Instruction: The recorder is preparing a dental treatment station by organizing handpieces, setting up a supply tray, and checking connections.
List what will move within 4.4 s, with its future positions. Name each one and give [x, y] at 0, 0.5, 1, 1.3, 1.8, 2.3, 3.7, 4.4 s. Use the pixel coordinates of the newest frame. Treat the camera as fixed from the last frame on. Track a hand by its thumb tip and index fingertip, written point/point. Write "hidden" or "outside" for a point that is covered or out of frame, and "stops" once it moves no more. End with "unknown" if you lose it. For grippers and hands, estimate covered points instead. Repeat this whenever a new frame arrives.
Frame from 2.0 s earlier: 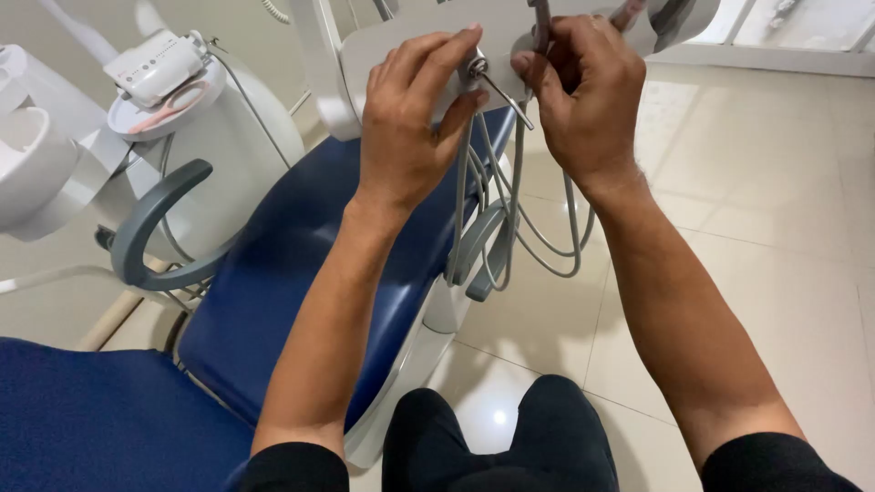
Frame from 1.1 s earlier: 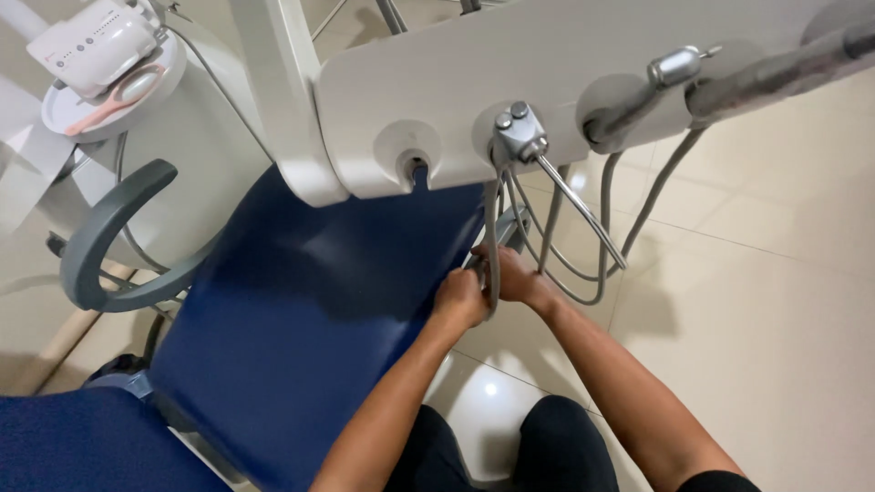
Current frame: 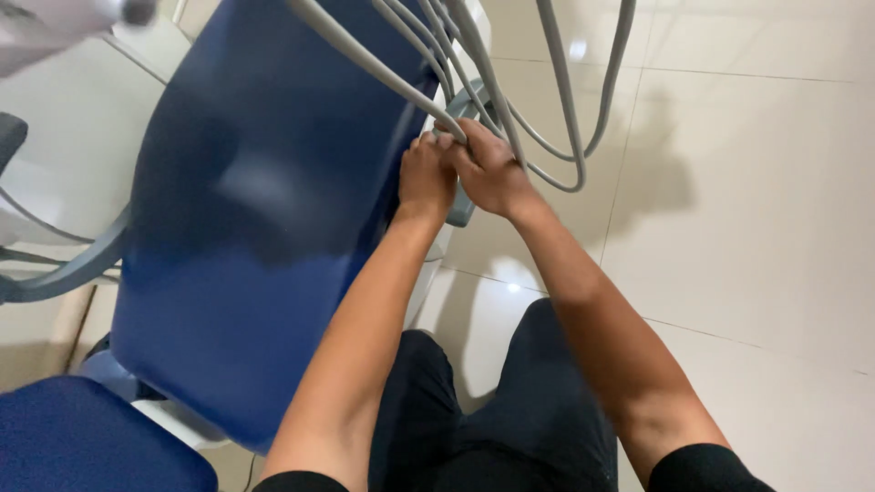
grey curved chair armrest: [462, 150] [469, 163] [452, 214] [457, 192] [467, 172] [463, 164] [369, 239] [363, 417]
grey handpiece hoses: [526, 123] [526, 123] [512, 155] [503, 130] [497, 79] [469, 61] [560, 326] [586, 441]
left hand: [453, 145]/[451, 147] [451, 152]/[452, 144] [450, 162]/[449, 138] [448, 155]/[442, 134] [450, 146]/[449, 114] [447, 137]/[439, 99] [425, 299]/[357, 278] outside
right hand: [443, 138]/[438, 126] [430, 110]/[442, 64] [437, 111]/[444, 82] [445, 105]/[448, 86] [438, 89]/[453, 38] [438, 58]/[449, 51] [420, 154]/[426, 128] [480, 274]/[495, 235]

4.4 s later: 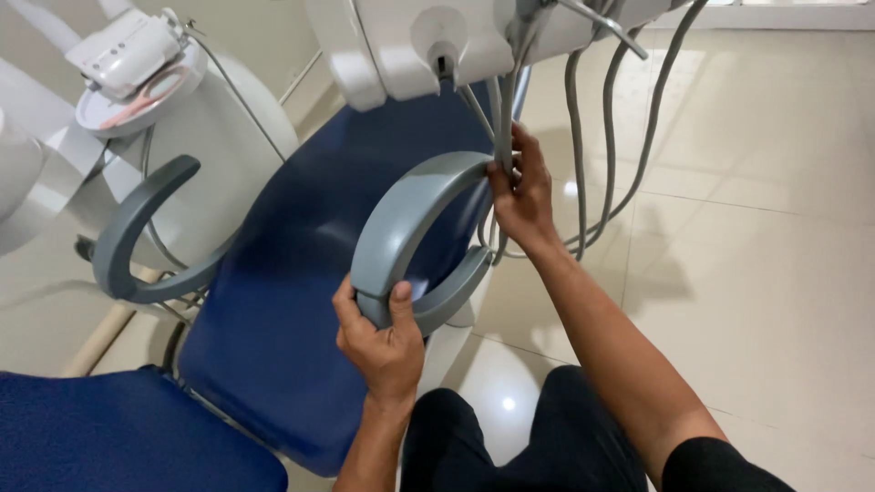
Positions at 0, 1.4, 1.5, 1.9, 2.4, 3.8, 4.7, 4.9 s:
grey curved chair armrest: [403, 225] [407, 306] [405, 306] [401, 295] [361, 320] [416, 301] stops
grey handpiece hoses: [554, 198] [538, 200] [533, 200] [532, 190] [556, 206] [613, 169] stops
left hand: [407, 281]/[364, 268] [410, 368]/[352, 348] [405, 370]/[347, 350] [392, 363]/[335, 342] [464, 295]/[414, 248] [584, 193]/[503, 172] [461, 256]/[411, 218] [455, 262]/[407, 226]
right hand: [491, 164]/[505, 125] [490, 190]/[507, 208] [484, 190]/[494, 201] [487, 242]/[498, 217] [548, 247]/[556, 242] [646, 312]/[646, 308] [735, 87]/[707, 102] [750, 18]/[717, 36]

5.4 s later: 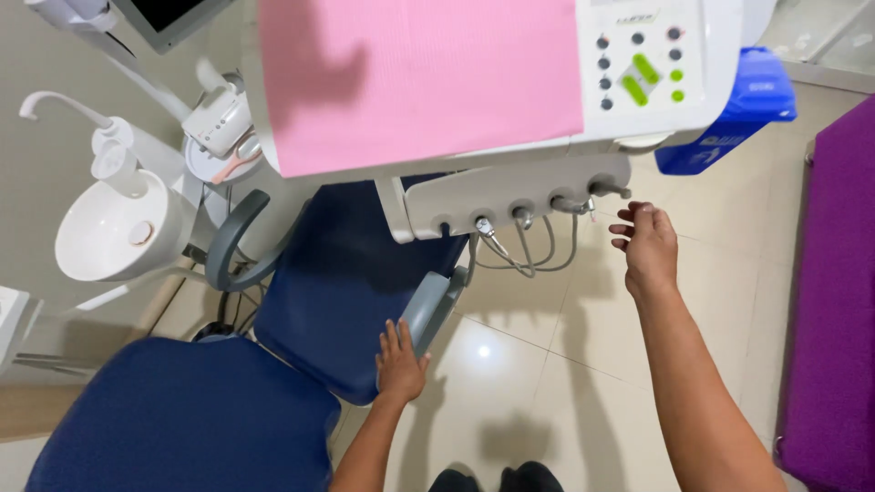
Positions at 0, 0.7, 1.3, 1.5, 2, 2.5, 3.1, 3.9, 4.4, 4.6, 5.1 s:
dental tray table with pink cover: [479, 75] [500, 57] [493, 31] [479, 24] [484, 14] outside outside [460, 11] [466, 4] stops
left hand: [426, 349]/[400, 317] [259, 177]/[302, 154] [310, 217]/[365, 160] [347, 209]/[401, 150] [355, 198]/[419, 138] [325, 163]/[404, 91] [300, 138]/[388, 71] [315, 171]/[380, 153] [356, 224]/[402, 216] [418, 214]/[434, 210] [384, 219]/[367, 203]
right hand: [645, 206]/[628, 205] [772, 134]/[712, 125] [753, 118]/[674, 93] [685, 160]/[628, 134] [658, 141]/[619, 114] [672, 93]/[633, 55] [665, 58]/[620, 20] [676, 112]/[601, 100] [701, 173]/[627, 186] [649, 202]/[618, 205] [639, 171]/[630, 162]

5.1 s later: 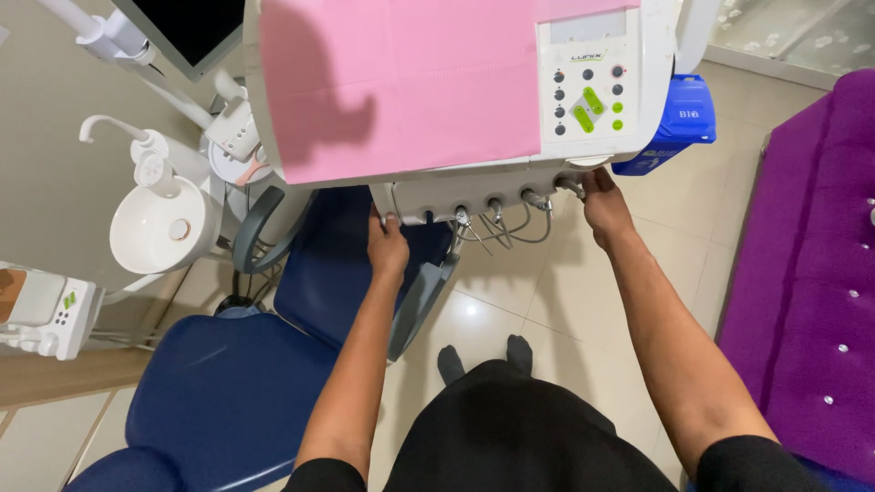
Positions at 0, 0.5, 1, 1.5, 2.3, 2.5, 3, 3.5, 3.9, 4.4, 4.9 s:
white handpiece holder bar: [489, 190] [471, 200] stops
silver handpiece with pink label: [537, 200] [537, 200] [537, 200] [537, 200] [537, 200] [488, 232] [501, 231] [498, 227] [491, 234] [495, 253] [540, 281]
left hand: [389, 213]/[374, 198] [377, 224]/[353, 212] [428, 242]/[418, 225] [428, 249]/[419, 226] [446, 248]/[438, 217] [462, 252]/[461, 225] [465, 239]/[474, 223] [465, 236]/[471, 223] [465, 237]/[470, 226] [466, 250]/[466, 223] [527, 283]/[536, 256]
right hand: [588, 174]/[584, 163] [568, 226]/[578, 202] [458, 265]/[466, 255] [456, 233]/[459, 225] [478, 252]/[481, 243] [496, 239]/[508, 234] [503, 234]/[509, 218] [494, 222]/[513, 228] [497, 233]/[504, 220] [508, 252]/[521, 252] [551, 283]/[554, 272]

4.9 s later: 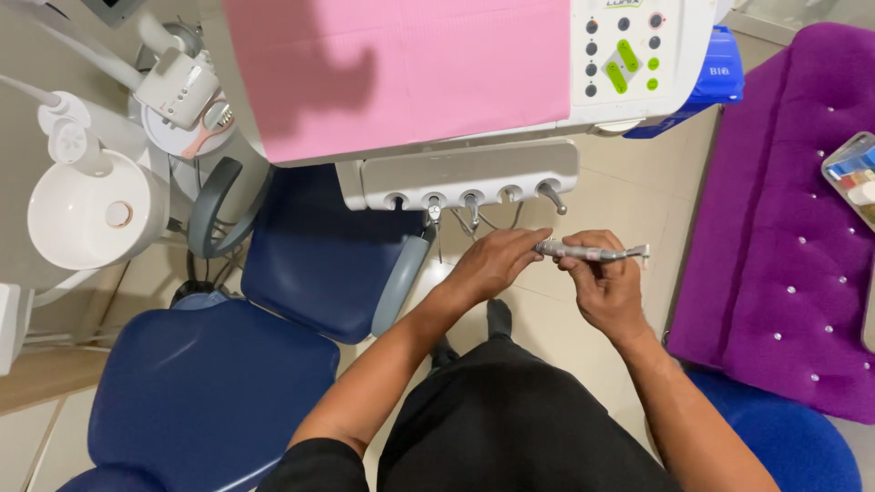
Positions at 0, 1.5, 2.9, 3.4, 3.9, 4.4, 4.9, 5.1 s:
silver handpiece with pink label: [588, 253] [522, 201] [574, 182] [623, 152] [648, 146] [676, 147] stops
left hand: [536, 257]/[545, 229] [467, 280]/[466, 271] [546, 221]/[551, 202] [567, 218]/[570, 207] [587, 213]/[584, 191] [597, 207]/[594, 181] [606, 224]/[615, 225] [610, 217]/[620, 194]
right hand: [564, 256]/[566, 244] [506, 201]/[518, 199] [565, 202]/[559, 186] [617, 177]/[601, 141] [639, 169]/[634, 136] [632, 174]/[663, 145] [649, 185]/[646, 155] [637, 180]/[656, 151]

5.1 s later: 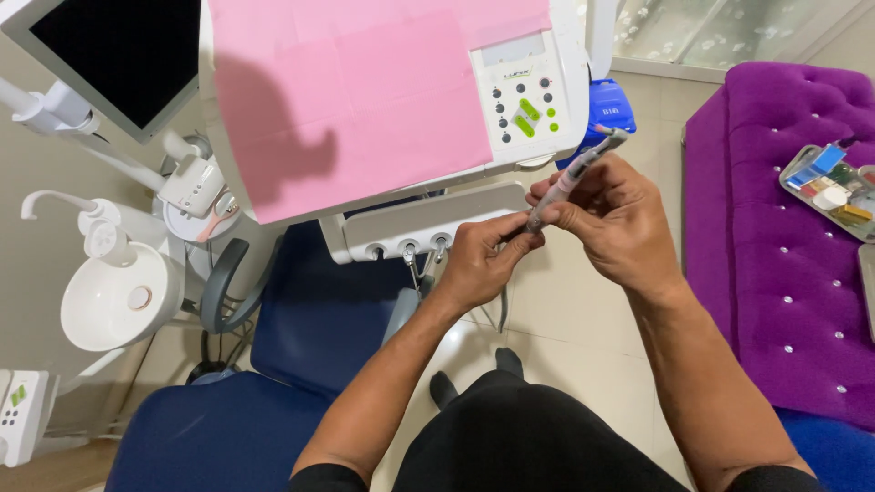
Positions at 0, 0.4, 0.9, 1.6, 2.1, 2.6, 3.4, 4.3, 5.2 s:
silver handpiece with pink label: [570, 178] [580, 215] [588, 188] [542, 200] [534, 211] [505, 213] [473, 254] [472, 263] [473, 247]
left hand: [541, 242]/[549, 223] [544, 267]/[561, 263] [557, 271]/[566, 281] [540, 252]/[547, 250] [520, 248]/[534, 239] [500, 268]/[486, 240] [482, 269]/[488, 258] [476, 269]/[485, 257] [451, 310]/[445, 299]
right hand: [547, 206]/[557, 182] [585, 217]/[552, 202] [562, 159]/[585, 212] [546, 206]/[537, 187] [525, 223]/[519, 208] [492, 221]/[493, 208] [476, 258]/[469, 248] [477, 269]/[468, 263] [514, 258]/[531, 230]

